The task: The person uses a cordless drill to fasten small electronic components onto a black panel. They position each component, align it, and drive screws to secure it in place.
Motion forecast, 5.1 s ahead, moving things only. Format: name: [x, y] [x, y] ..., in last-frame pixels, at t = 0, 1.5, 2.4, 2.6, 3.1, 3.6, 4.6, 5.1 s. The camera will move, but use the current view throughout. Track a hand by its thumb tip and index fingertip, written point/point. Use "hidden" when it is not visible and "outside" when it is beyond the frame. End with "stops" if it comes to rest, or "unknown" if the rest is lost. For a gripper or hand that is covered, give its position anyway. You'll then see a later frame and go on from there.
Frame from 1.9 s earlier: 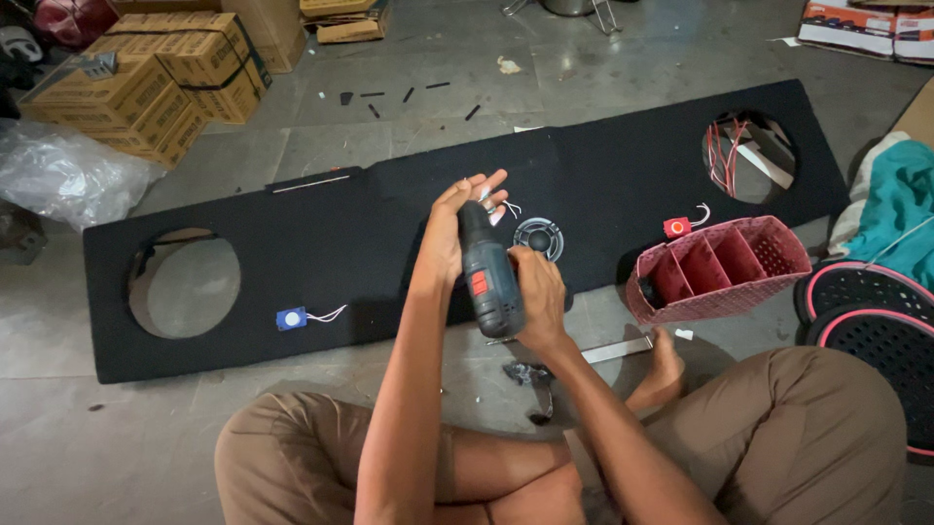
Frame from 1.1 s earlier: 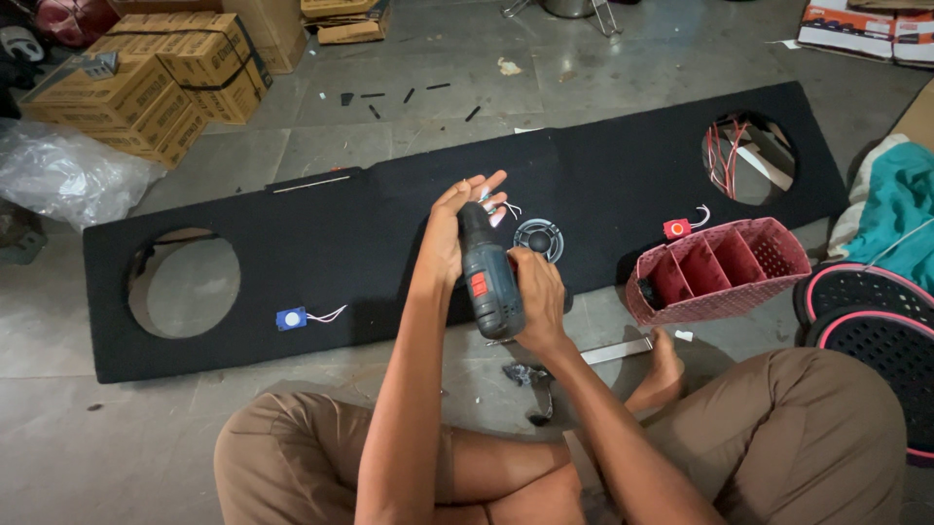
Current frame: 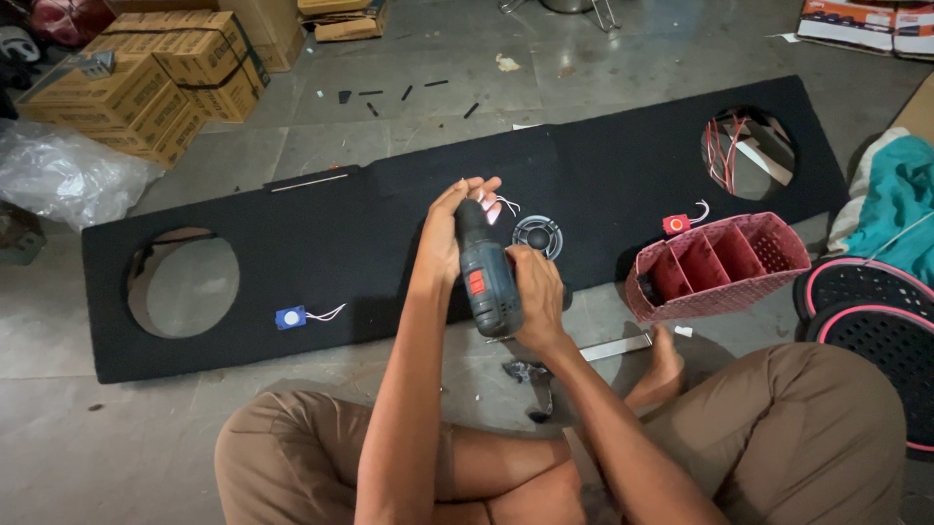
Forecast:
dark teal cordless drill: [489, 276] [488, 277] [481, 286] [478, 290] [470, 293] [471, 295] [493, 272] [551, 240]
left hand: [462, 183]/[478, 182] [463, 184]/[477, 188] [487, 205]/[484, 201] [487, 213]/[484, 200] [474, 219]/[477, 202] [474, 219]/[479, 200] [491, 208]/[490, 209] [486, 209]/[483, 196]
right hand: [498, 280]/[508, 248] [497, 280]/[507, 250] [501, 284]/[500, 256] [500, 285]/[496, 259] [494, 287]/[489, 261] [494, 286]/[489, 261] [509, 291]/[510, 238] [529, 254]/[550, 230]

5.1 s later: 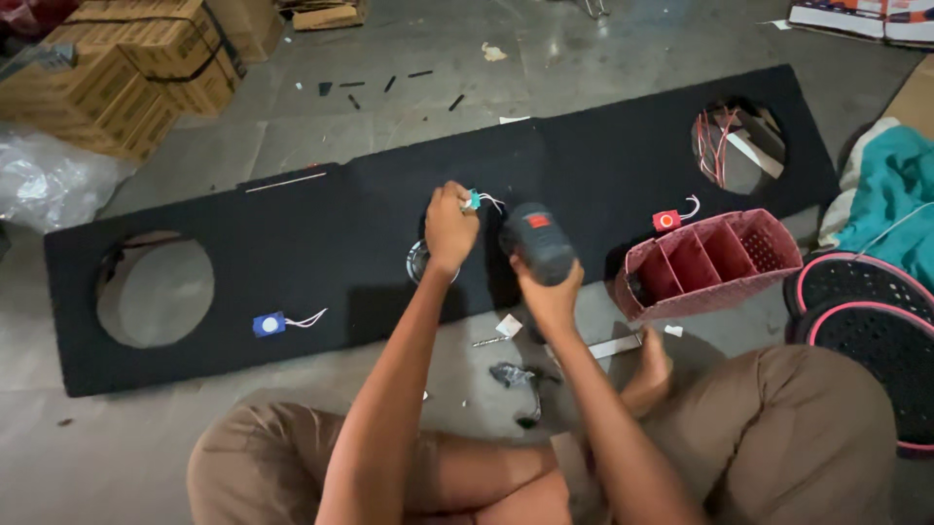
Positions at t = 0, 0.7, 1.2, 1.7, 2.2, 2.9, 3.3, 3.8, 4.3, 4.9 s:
dark teal cordless drill: [537, 241] [569, 239] [561, 240] [549, 239] [539, 225] [540, 214] [538, 212] [536, 210] [535, 204] [519, 168]
left hand: [470, 207]/[467, 193] [480, 195]/[475, 187] [454, 193]/[450, 187] [453, 189]/[450, 186] [442, 190]/[408, 140] [444, 191]/[410, 146] [446, 194]/[412, 146] [447, 195]/[412, 148] [445, 194]/[412, 148] [449, 186]/[415, 146]
right hand: [514, 255]/[535, 230] [536, 252]/[544, 239] [527, 254]/[533, 242] [517, 257]/[521, 247] [509, 245]/[509, 238] [523, 241]/[518, 233] [518, 242]/[515, 235] [519, 240]/[516, 231] [520, 236]/[516, 229] [512, 210]/[512, 208]

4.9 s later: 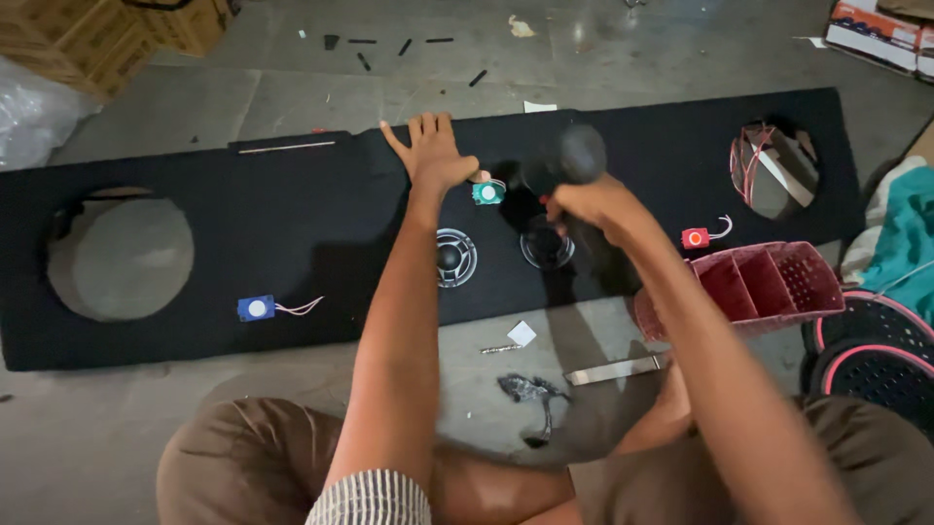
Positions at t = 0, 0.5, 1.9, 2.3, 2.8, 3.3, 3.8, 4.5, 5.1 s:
dark teal cordless drill: [566, 163] [546, 144] [540, 138] [550, 132] [550, 137] [546, 137] [552, 139] [556, 140] [558, 132]
right hand: [551, 210]/[551, 206] [546, 198]/[546, 194] [548, 198]/[544, 192] [548, 194]/[546, 194] [554, 199]/[555, 194] [549, 198]/[552, 193] [547, 198]/[545, 196] [554, 205]/[555, 204] [557, 191]/[555, 193]

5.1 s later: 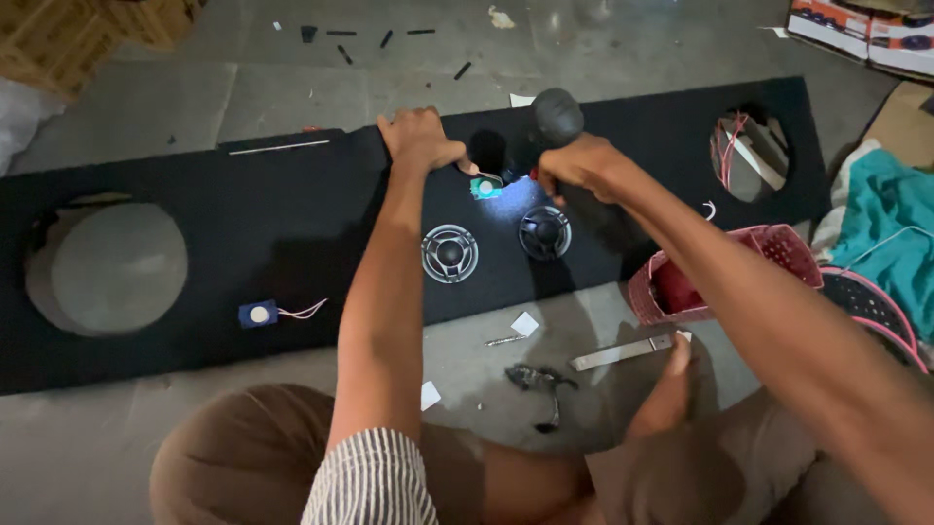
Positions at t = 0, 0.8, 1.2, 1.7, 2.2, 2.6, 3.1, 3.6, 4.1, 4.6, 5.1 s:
dark teal cordless drill: [552, 127] [545, 137] [544, 133] [539, 131] [553, 134] [532, 137] [540, 140] [540, 137] [541, 142] [558, 146] [623, 150]
right hand: [552, 187]/[549, 189] [546, 195]/[554, 194] [547, 197]/[553, 195] [547, 195]/[548, 190] [548, 193]/[553, 193] [540, 193]/[549, 193] [546, 197]/[550, 193] [543, 193]/[551, 189] [546, 195]/[552, 191] [555, 194]/[552, 191] [607, 198]/[599, 195]

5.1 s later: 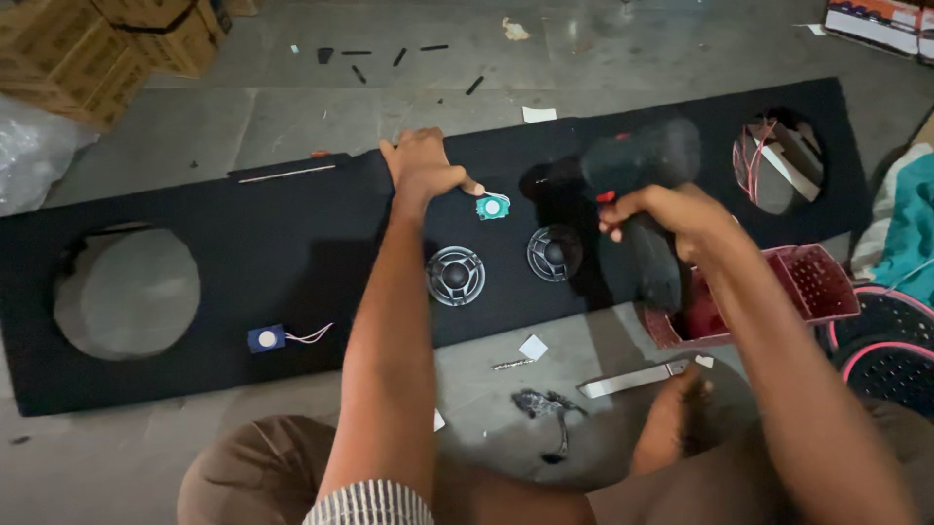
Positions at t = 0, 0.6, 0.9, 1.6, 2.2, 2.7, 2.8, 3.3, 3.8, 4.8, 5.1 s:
dark teal cordless drill: [633, 163] [602, 189] [602, 190] [644, 177] [690, 152] [685, 152] [681, 152] [696, 144] [695, 147] [614, 191] [614, 197]
right hand: [617, 214]/[609, 211] [588, 231]/[580, 229] [587, 230]/[579, 228] [603, 223]/[592, 216] [645, 212]/[627, 198] [642, 202]/[616, 189] [635, 196]/[612, 188] [638, 176]/[619, 181] [626, 186]/[621, 177] [600, 236]/[589, 209] [602, 242]/[591, 220]

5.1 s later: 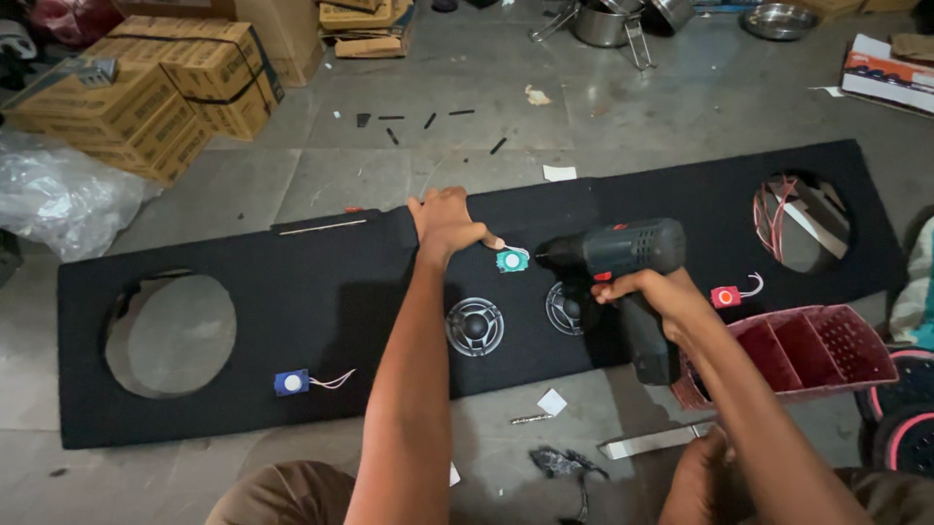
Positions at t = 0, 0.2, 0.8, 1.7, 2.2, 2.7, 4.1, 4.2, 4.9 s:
dark teal cordless drill: [623, 251] [620, 253] [613, 255] [591, 224] [561, 211] [558, 216] [579, 218] [570, 215] [560, 219]
right hand: [613, 295]/[602, 273] [609, 296]/[600, 275] [602, 296]/[592, 277] [581, 270]/[576, 255] [569, 255]/[565, 254] [563, 264]/[575, 265] [571, 267]/[574, 271] [568, 266]/[573, 268] [573, 274]/[580, 267]

